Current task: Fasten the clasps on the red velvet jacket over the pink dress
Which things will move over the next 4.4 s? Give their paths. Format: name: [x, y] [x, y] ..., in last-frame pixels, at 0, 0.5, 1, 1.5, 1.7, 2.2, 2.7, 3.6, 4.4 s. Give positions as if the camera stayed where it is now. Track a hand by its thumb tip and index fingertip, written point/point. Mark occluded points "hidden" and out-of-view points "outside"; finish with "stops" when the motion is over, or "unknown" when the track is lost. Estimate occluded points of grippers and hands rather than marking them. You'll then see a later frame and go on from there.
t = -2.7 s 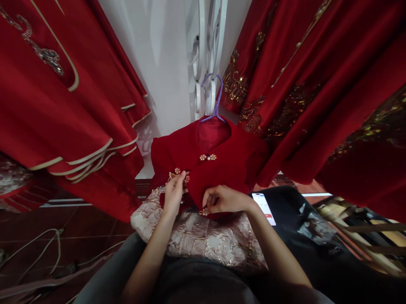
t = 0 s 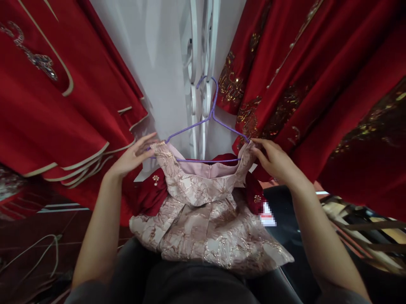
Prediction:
pink brocade dress: [206, 215] [206, 215] [206, 219] [211, 226] [212, 225] [210, 226] [211, 225] [205, 215] [207, 214]
left hand: [159, 153]/[163, 141] [162, 144]/[165, 139] [153, 167]/[153, 171] [215, 173]/[213, 176] [213, 180]/[212, 182] [211, 184]/[211, 186] [214, 182]/[214, 184] [144, 154]/[140, 152] [175, 138]/[173, 134]
right hand: [253, 149]/[252, 139] [257, 145]/[253, 143] [262, 161]/[261, 162] [253, 156]/[250, 155] [264, 154]/[263, 152] [276, 156]/[276, 157] [259, 142]/[256, 139] [251, 137]/[250, 137] [251, 139]/[251, 140]

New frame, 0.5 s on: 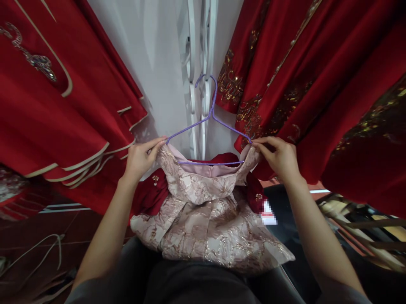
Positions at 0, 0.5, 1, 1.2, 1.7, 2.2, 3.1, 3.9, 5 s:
red velvet jacket: [151, 193] [151, 193] [151, 193] [151, 193] [151, 193] [151, 193] [151, 193] [151, 193] [191, 151]
pink brocade dress: [206, 215] [206, 219] [211, 226] [212, 225] [210, 226] [211, 225] [205, 215] [207, 214] [208, 219]
left hand: [162, 145]/[164, 139] [153, 168]/[153, 172] [215, 173]/[213, 176] [213, 180]/[212, 181] [210, 184]/[211, 186] [214, 181]/[213, 184] [143, 155]/[139, 152] [174, 138]/[173, 135] [167, 132]/[166, 129]
right hand: [256, 144]/[253, 143] [262, 160]/[261, 161] [252, 155]/[250, 155] [264, 153]/[262, 151] [276, 155]/[276, 156] [258, 142]/[256, 138] [250, 137]/[249, 136] [250, 138]/[251, 140] [256, 132]/[250, 143]

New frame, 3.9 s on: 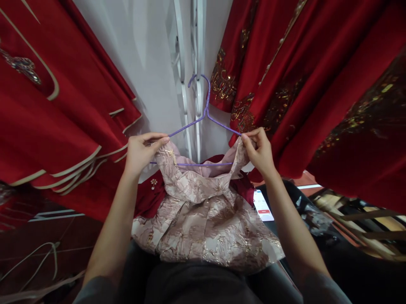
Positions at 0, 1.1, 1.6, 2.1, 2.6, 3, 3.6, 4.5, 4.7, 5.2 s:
red velvet jacket: [150, 194] [185, 152] [182, 152] [187, 153] [202, 144] [200, 146] [199, 147] [197, 165] [198, 167] [199, 168]
pink brocade dress: [203, 215] [204, 220] [201, 239] stops
left hand: [168, 139]/[166, 136] [159, 134]/[159, 130] [163, 137]/[163, 134] [164, 134]/[164, 132] [161, 130]/[160, 129] [150, 135]/[150, 131] [156, 152]/[152, 142] [198, 163]/[195, 157] [198, 168]/[196, 158] [196, 171]/[193, 168]
right hand: [244, 137]/[245, 139] [249, 131]/[244, 142] unknown

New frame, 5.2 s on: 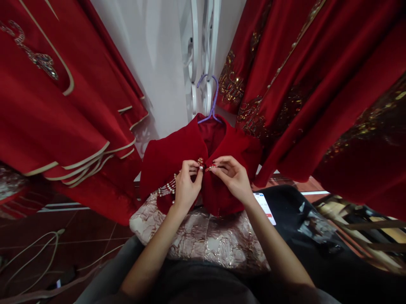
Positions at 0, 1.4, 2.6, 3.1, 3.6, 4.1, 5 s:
left hand: [201, 170]/[198, 167] [209, 171]/[207, 172] [205, 168]/[209, 166] [195, 174]/[199, 175] [202, 177]/[201, 182] [181, 180]/[175, 178] [180, 176]/[180, 175]
right hand: [212, 170]/[216, 163] [214, 170]/[214, 157] [218, 168]/[222, 160] [220, 174]/[226, 176] [208, 183]/[216, 179] [197, 190]/[201, 186] [188, 180]/[193, 176]

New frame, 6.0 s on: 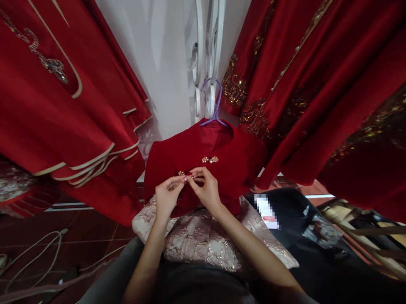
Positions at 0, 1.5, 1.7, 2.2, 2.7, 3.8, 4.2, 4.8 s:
left hand: [186, 181]/[185, 177] [184, 203]/[186, 202] [184, 204]/[186, 201] [186, 204]/[187, 201] [174, 199]/[175, 195] [189, 189]/[186, 185] [185, 180]/[186, 177] [200, 172]/[202, 171]
right hand: [190, 177]/[191, 173] [190, 202]/[189, 200] [191, 201]/[188, 200] [191, 200]/[188, 199] [198, 196]/[197, 193] [201, 212]/[202, 210] [206, 215]/[206, 213] [212, 221]/[211, 219]

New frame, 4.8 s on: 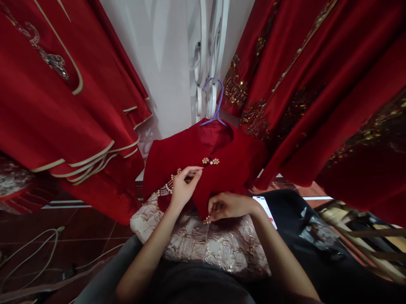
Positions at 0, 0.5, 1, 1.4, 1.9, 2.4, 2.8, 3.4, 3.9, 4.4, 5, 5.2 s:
red velvet jacket: [209, 172] [212, 173] [210, 176] [212, 143] [210, 145] [151, 188] [216, 174] stops
pink brocade dress: [207, 241] [207, 241] [207, 241] [207, 241] [207, 241] [210, 218] [211, 216] [210, 218] [212, 229] [213, 227] [209, 223] [210, 221]
left hand: [200, 172]/[202, 170] [213, 163]/[213, 161] [211, 158]/[213, 147] [168, 145]/[168, 122] [159, 141]/[162, 135] [156, 172]/[157, 167] [169, 146]/[172, 139] [156, 146]/[155, 145] [174, 173]/[174, 178] [199, 172]/[199, 176] [193, 169]/[195, 171] [192, 168]/[194, 170]
right hand: [210, 221]/[210, 219] [222, 219]/[216, 213] [222, 168]/[219, 166] [235, 146]/[247, 138] [245, 144]/[256, 143] [249, 161]/[254, 158] [263, 149]/[260, 143] [273, 150]/[267, 147] [264, 180]/[261, 182] [261, 165]/[257, 163] [272, 159]/[270, 158] [282, 164]/[279, 161]

